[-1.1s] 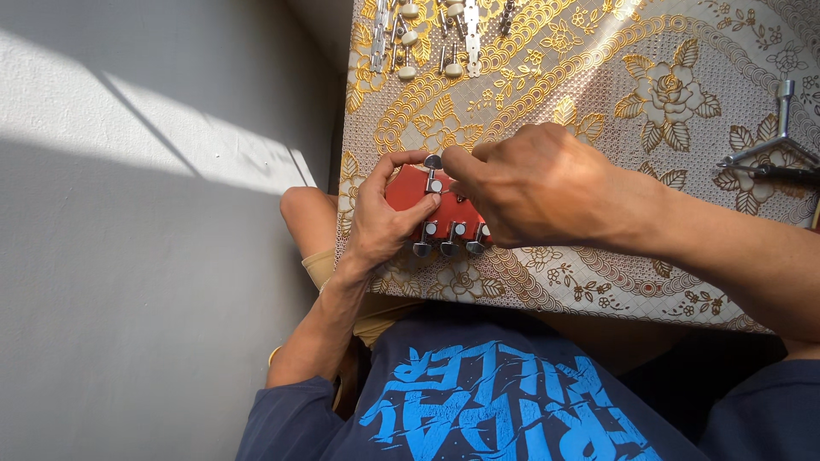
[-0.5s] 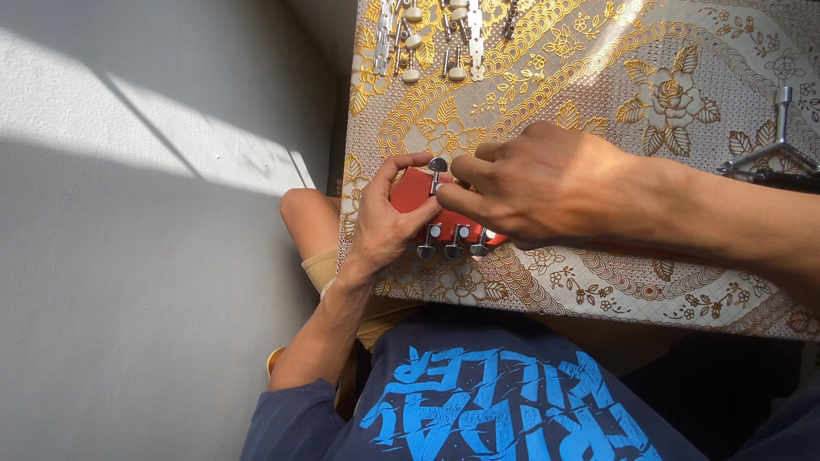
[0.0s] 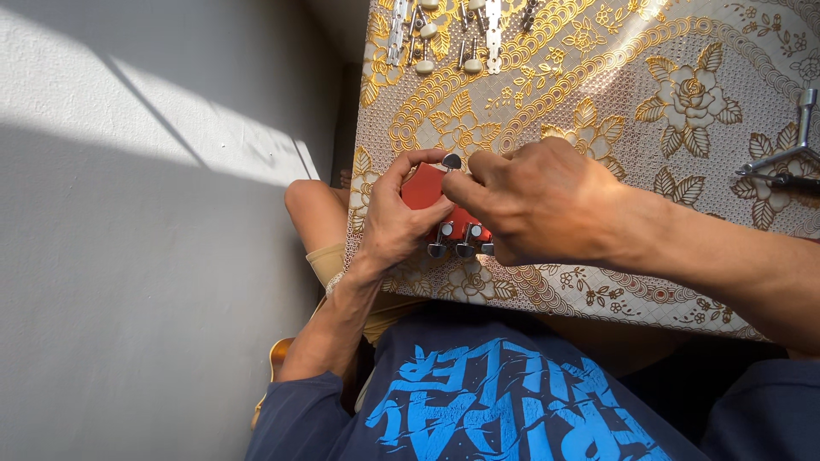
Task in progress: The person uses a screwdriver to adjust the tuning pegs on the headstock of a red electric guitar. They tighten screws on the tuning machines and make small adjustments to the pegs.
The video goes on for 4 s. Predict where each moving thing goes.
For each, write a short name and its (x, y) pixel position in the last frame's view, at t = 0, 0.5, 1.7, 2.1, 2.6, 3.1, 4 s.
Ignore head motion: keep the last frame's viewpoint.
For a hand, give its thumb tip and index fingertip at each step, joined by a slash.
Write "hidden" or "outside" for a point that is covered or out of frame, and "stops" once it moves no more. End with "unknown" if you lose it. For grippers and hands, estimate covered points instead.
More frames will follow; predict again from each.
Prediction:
small thin screwdriver: hidden (537, 184) (645, 174) (646, 172) (647, 171) (641, 9) (620, 28)
left hand: (455, 197)/(445, 157) (462, 198)/(445, 160) (479, 149)/(487, 139) (483, 185)/(513, 187) (488, 195)/(486, 175) (495, 192)/(501, 172) (431, 204)/(434, 188)
right hand: (492, 234)/(471, 187) (555, 191)/(571, 185) (634, 193)/(630, 191) (634, 190)/(630, 192) (634, 187)/(630, 189) (635, 33)/(628, 35) (545, 84)/(549, 72)

